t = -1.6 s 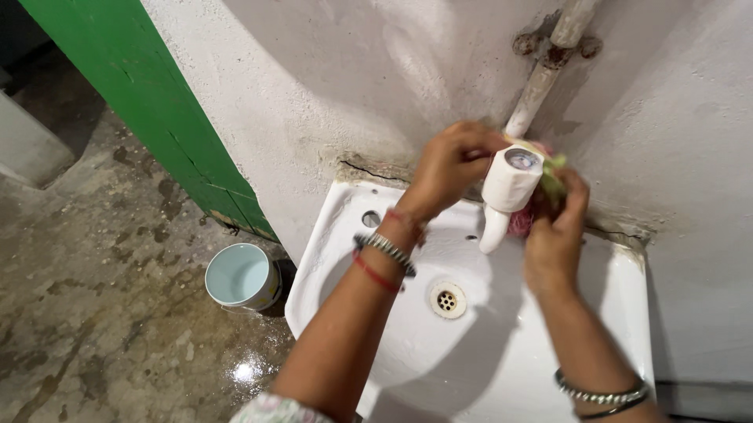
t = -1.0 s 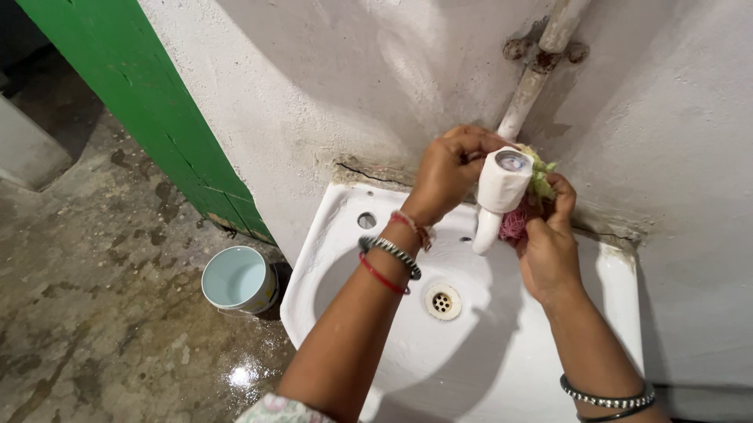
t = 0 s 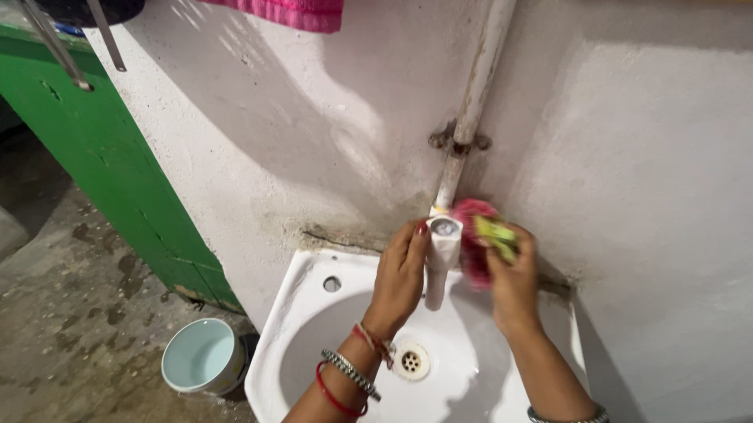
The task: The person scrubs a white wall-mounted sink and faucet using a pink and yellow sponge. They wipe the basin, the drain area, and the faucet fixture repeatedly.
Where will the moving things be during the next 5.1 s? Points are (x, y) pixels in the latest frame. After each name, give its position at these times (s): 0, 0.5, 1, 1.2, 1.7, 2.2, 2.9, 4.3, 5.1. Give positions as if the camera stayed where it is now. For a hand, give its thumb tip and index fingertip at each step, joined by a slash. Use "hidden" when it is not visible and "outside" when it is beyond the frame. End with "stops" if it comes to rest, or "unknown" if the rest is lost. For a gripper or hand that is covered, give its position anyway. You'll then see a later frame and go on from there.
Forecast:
pink and yellow scrubbing sponge: (484, 239) (461, 237) (449, 285) (453, 278) (418, 279) (418, 265) (429, 290) (432, 256) (433, 254)
left hand: (424, 229)/(436, 222) (427, 231)/(443, 214) (431, 233)/(449, 217) (429, 236)/(448, 221) (374, 255)/(411, 258) (372, 265)/(406, 274) (409, 250)/(406, 224) (406, 227)/(422, 232) (417, 253)/(408, 237)
right hand: (487, 246)/(501, 227) (478, 236)/(473, 226) (463, 283)/(468, 254) (468, 275)/(468, 256) (405, 299)/(400, 279) (398, 299)/(401, 279) (440, 311)/(438, 272) (501, 282)/(433, 262) (498, 282)/(431, 267)

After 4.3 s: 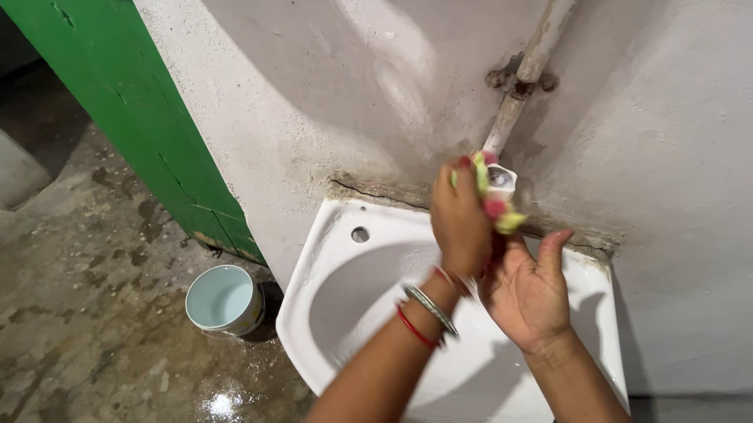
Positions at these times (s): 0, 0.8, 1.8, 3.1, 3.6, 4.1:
pink and yellow scrubbing sponge: (491, 197) (493, 195) (477, 195) (529, 244) (495, 176) (523, 176)
left hand: (466, 164)/(478, 172) (479, 193)/(465, 177) (461, 164)/(479, 164) (452, 208)/(454, 183) (519, 207)/(518, 181) (500, 170)/(501, 140)
right hand: (572, 226)/(487, 205) (567, 226)/(485, 211) (550, 228)/(473, 206) (590, 238)/(559, 204) (496, 182)/(500, 156) (542, 168)/(518, 147)

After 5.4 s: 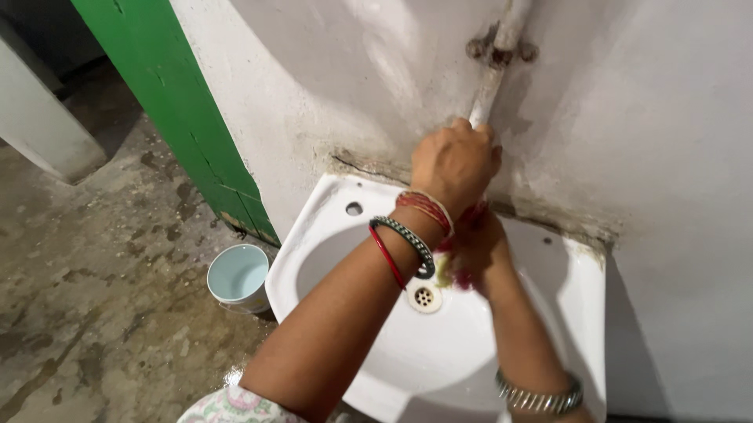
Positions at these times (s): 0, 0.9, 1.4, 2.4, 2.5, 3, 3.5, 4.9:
pink and yellow scrubbing sponge: (455, 249) (425, 278) (445, 243) (476, 154) (474, 161) (434, 187) (442, 178) (420, 168)
left hand: (498, 148)/(481, 145) (492, 144)/(480, 142) (489, 140)/(483, 138) (457, 111)/(486, 94) (436, 130)/(468, 115) (352, 145)/(432, 143) (363, 142)/(437, 146) (371, 148)/(437, 148)
right hand: (437, 218)/(455, 203) (421, 219)/(455, 186) (419, 209)/(455, 186) (534, 131)/(530, 113) (505, 109)/(487, 102) (406, 145)/(427, 140) (419, 136)/(436, 138) (408, 152)/(427, 139)

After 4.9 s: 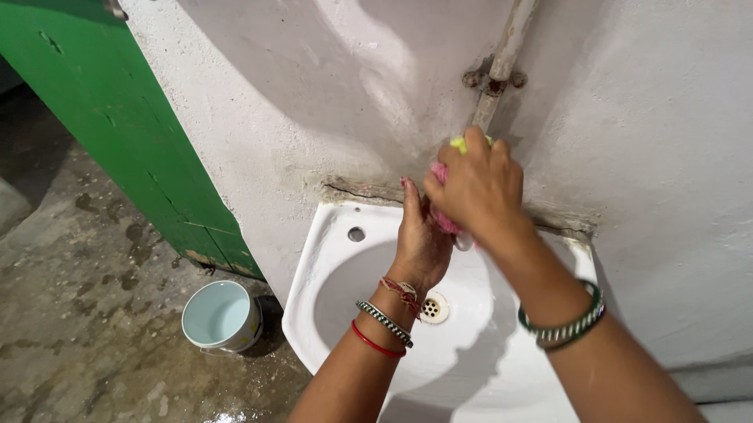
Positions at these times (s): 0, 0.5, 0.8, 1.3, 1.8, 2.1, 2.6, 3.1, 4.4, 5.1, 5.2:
pink and yellow scrubbing sponge: (445, 188) (475, 235) (500, 207) (484, 232) (435, 286) (403, 213) (441, 171) (451, 162) (444, 278) (459, 161) (471, 158)
left hand: (403, 177)/(456, 168) (430, 181)/(472, 172) (442, 181)/(467, 171) (453, 205)/(473, 197) (396, 264)/(436, 261) (378, 193)/(415, 192) (464, 179)/(467, 171) (457, 166)/(475, 180) (377, 252)/(354, 236) (432, 150)/(449, 146) (449, 155)/(463, 153)
right hand: (433, 175)/(447, 161) (512, 210)/(510, 184) (526, 191)/(510, 174) (508, 207)/(485, 185) (471, 267)/(454, 251) (504, 258)/(491, 244) (511, 282)/(495, 273) (504, 277)/(488, 273) (461, 285)/(461, 262) (493, 291)/(482, 282) (501, 292)/(489, 284)

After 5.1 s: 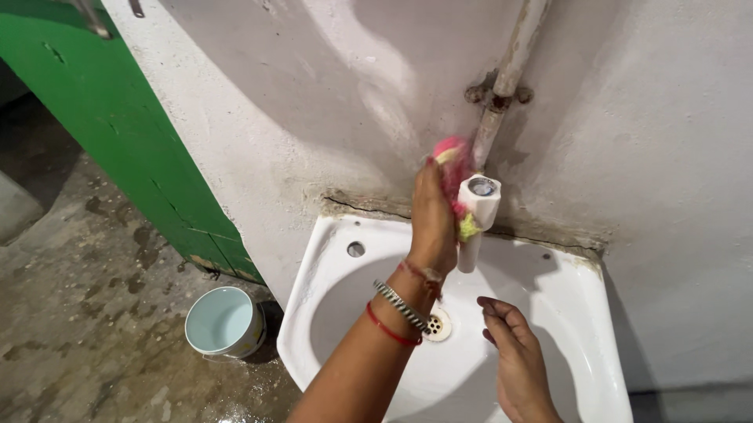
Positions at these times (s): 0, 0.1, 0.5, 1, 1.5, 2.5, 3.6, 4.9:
pink and yellow scrubbing sponge: (455, 182) (468, 180) (469, 180) (467, 171) (473, 173) (461, 211) (468, 191) (471, 331)
left hand: (428, 171)/(445, 165) (445, 176)/(460, 173) (456, 184)/(460, 179) (452, 161)/(458, 164) (458, 181)/(457, 181) (471, 228)/(450, 202) (458, 188)/(452, 175) (441, 310)/(431, 297)
right hand: (492, 316)/(481, 306) (501, 317)/(488, 308) (504, 318)/(491, 313) (498, 328)/(487, 323) (519, 266)/(499, 255) (562, 201)/(487, 173) (562, 204)/(492, 172) (505, 303)/(464, 300)

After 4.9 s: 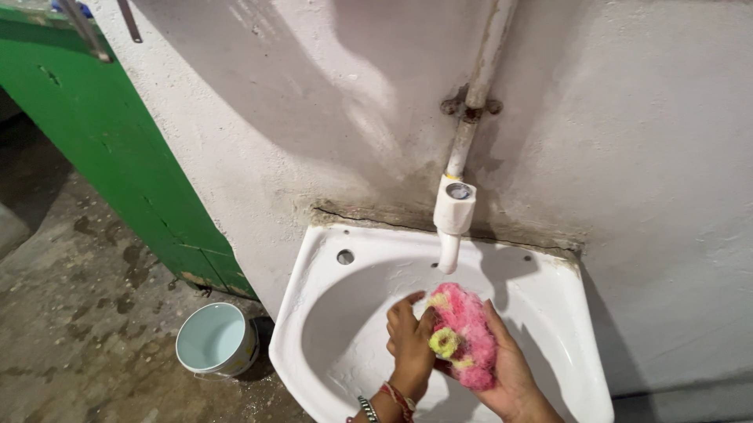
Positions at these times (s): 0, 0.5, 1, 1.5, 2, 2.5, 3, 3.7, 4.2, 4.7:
pink and yellow scrubbing sponge: (461, 335) (485, 210) (505, 199) (480, 125) (467, 166) (459, 172) (476, 133) (459, 168) (460, 159) (467, 151)
left hand: (432, 316)/(423, 303) (443, 191)/(460, 178) (461, 186)/(464, 173) (475, 142)/(447, 106) (435, 183)/(432, 150) (443, 191)/(443, 166) (453, 157)/(452, 129) (449, 188)/(452, 162) (446, 178)/(448, 153) (450, 166)/(456, 142)
right hand: (492, 306)/(454, 305) (498, 211)/(497, 183) (504, 205)/(507, 172) (503, 151)/(476, 115) (483, 192)/(470, 164) (481, 212)/(469, 170) (484, 162)/(483, 136) (466, 203)/(463, 169) (462, 195)/(462, 157) (493, 171)/(472, 144)

